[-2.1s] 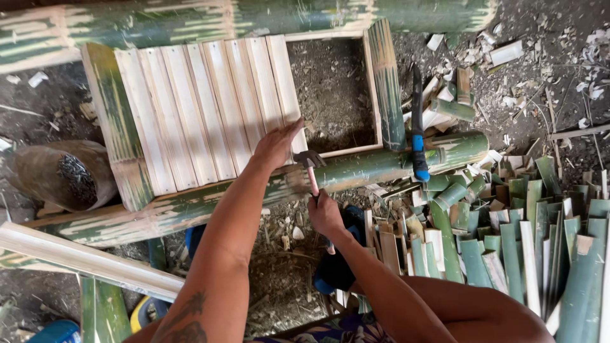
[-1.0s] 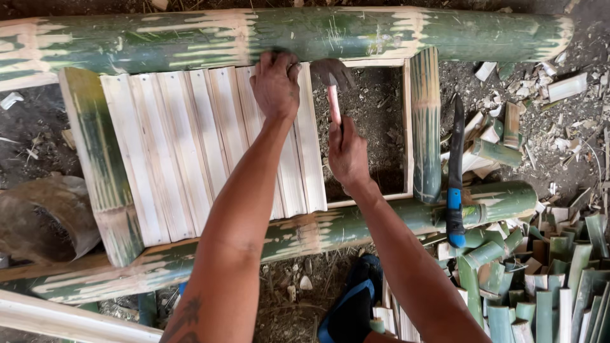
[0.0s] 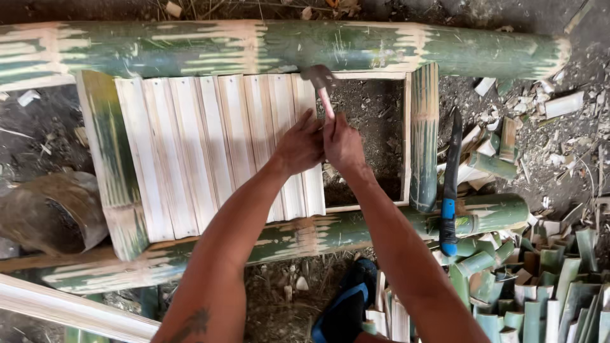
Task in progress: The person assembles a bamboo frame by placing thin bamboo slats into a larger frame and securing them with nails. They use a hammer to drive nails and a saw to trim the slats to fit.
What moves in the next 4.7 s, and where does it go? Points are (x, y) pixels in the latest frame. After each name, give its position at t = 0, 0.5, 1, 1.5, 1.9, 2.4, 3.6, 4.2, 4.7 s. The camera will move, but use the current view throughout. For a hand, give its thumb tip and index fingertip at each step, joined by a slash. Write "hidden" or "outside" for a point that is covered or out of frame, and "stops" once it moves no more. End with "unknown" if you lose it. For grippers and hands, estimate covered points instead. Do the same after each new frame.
claw hammer with black grip: (330, 116) (344, 124) (346, 200) (297, 269) (281, 279) stops
pale bamboo slat with green back: hidden hidden hidden hidden hidden hidden outside (308, 221) (341, 181)
left hand: (329, 159)/(323, 151) (328, 157)/(328, 152) (319, 195)/(326, 169) (240, 257)/(234, 245) (74, 304)/(77, 277) outside/(18, 342) outside/(2, 318) (305, 193)/(295, 177) (329, 198)/(323, 189)
right hand: (331, 118)/(332, 122) (345, 119)/(338, 108) (346, 212)/(351, 209) (304, 308)/(308, 281) outside/(216, 336) outside outside (308, 295)/(323, 264) (348, 228)/(354, 214)

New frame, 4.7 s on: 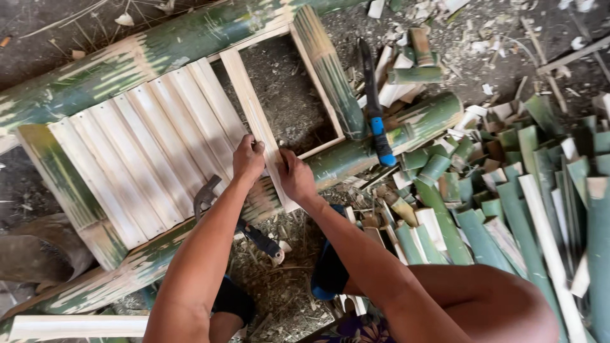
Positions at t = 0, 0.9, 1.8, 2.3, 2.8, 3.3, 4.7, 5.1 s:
machete with blue handle: (374, 105) (374, 105) (374, 105) (374, 105) (374, 105) (374, 105) (394, 145) (410, 126)
pale bamboo slat with green back: (259, 129) (260, 128) (257, 124) (258, 126) (259, 127) (262, 130) (349, 167) (391, 165)
left hand: (260, 148)/(256, 145) (274, 171)/(287, 147) (277, 180)/(286, 156) (278, 180)/(287, 156) (278, 179)/(287, 157) (276, 181)/(289, 150) (360, 175)/(348, 145) (377, 187)/(375, 181)
right hand: (279, 162)/(280, 149) (290, 157)/(289, 149) (298, 154)/(291, 148) (299, 154)/(291, 150) (298, 153)/(291, 149) (342, 150)/(344, 136) (404, 179)/(412, 176) (416, 169)/(425, 168)

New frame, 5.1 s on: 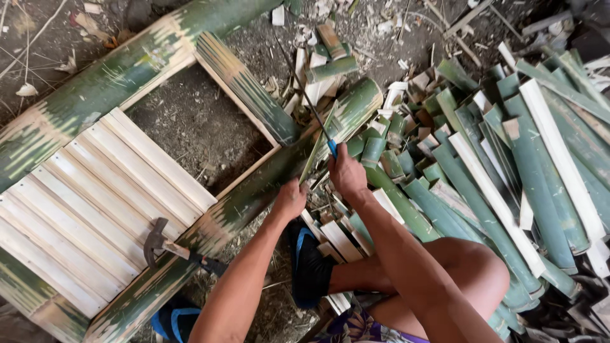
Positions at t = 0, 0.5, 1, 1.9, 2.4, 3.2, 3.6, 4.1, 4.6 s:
claw hammer with black grip: (188, 254) (188, 254) (188, 254) (188, 254) (188, 254) (188, 254) (188, 254) (181, 274) (132, 306)
machete with blue handle: (316, 116) (318, 113) (329, 111) (317, 114) (280, 118) stops
pale bamboo slat with green back: (313, 157) (312, 160) (307, 154) (292, 155) (209, 171) (161, 158) (161, 159) (150, 165) (150, 165)
left hand: (305, 183)/(304, 177) (310, 193)/(306, 190) (300, 189)/(297, 189) (290, 176)/(293, 178) (220, 181)/(212, 174) (188, 219)/(192, 213) (188, 219)/(193, 215) (160, 252)/(166, 246) (41, 341)/(46, 340)
right hand: (331, 155)/(340, 152) (333, 146)/(342, 142) (333, 139)/(344, 130) (328, 144)/(339, 140) (242, 186)/(239, 178) (200, 183)/(201, 169) (198, 184)/(201, 171) (165, 259)/(171, 242) (103, 308)/(102, 291)

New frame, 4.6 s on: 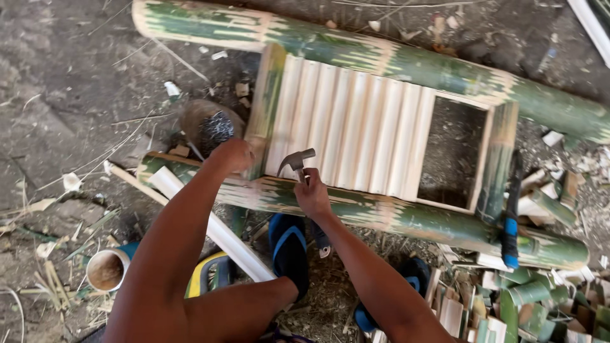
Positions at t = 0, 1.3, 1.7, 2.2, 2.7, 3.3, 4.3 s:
claw hammer with black grip: (311, 200) (297, 179) (322, 171) (413, 204) (422, 244) (421, 244) (413, 241)
left hand: (252, 157)/(248, 157) (216, 123)/(214, 122) (288, 144)/(287, 147) (375, 192)/(377, 190) (401, 203)/(402, 202) (399, 202)/(397, 203) (388, 188)/(416, 180)
right hand: (299, 182)/(306, 172) (293, 158)/(292, 154) (308, 173)/(311, 171) (398, 206)/(399, 212) (420, 252)/(423, 253) (418, 249)/(422, 249) (414, 246)/(417, 244)

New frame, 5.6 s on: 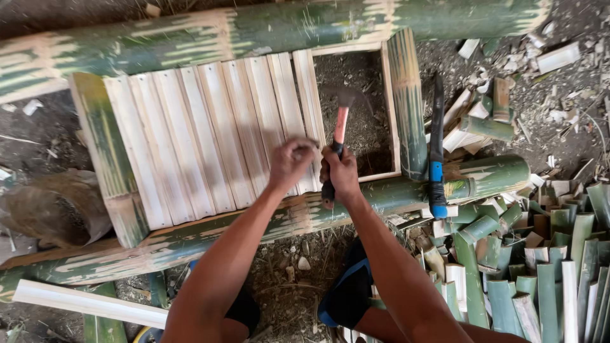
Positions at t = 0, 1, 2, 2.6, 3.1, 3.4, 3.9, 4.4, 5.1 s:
claw hammer with black grip: (336, 148) (338, 102) (345, 108) (344, 97) (333, 87) (295, 160) (291, 193) stops
narrow bamboo slat with green back: hidden hidden hidden hidden hidden hidden hidden (178, 333) outside
left hand: (312, 148)/(315, 148) (302, 58)/(298, 56) (330, 126)/(315, 124) (325, 123)/(314, 127) (318, 152)/(327, 132) (209, 186)/(219, 172) (78, 271)/(75, 251) outside outside
right hand: (324, 149)/(327, 154) (336, 103)/(337, 111) (344, 113)/(348, 103) (340, 97)/(341, 97) (333, 95)/(337, 103) (290, 179)/(297, 169) (156, 277)/(154, 267) outside/(132, 340) outside

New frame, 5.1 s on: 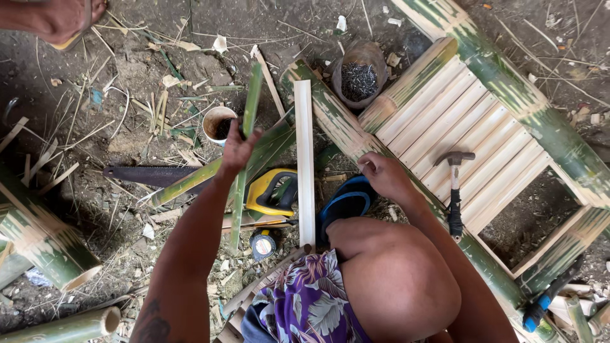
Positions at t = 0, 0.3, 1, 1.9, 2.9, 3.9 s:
claw hammer with black grip: (455, 193) (455, 193) (455, 193) (455, 193) (441, 174) (433, 169)
narrow bamboo slat with green back: (244, 157) (269, 157) (289, 199) (294, 169) stops
wide bamboo slat with green back: hidden hidden (245, 180) (317, 84) (509, 209) (510, 196)
left hand: (259, 129)/(254, 122) (285, 129)/(294, 127) (259, 180)/(254, 163) (310, 84)/(309, 77) (451, 212)/(445, 207) (470, 218)/(499, 222)
right hand: (360, 166)/(360, 161) (353, 170)/(352, 164) (349, 177)/(349, 174) (401, 185)/(398, 176) (494, 233)/(505, 232) (491, 224)/(491, 225)

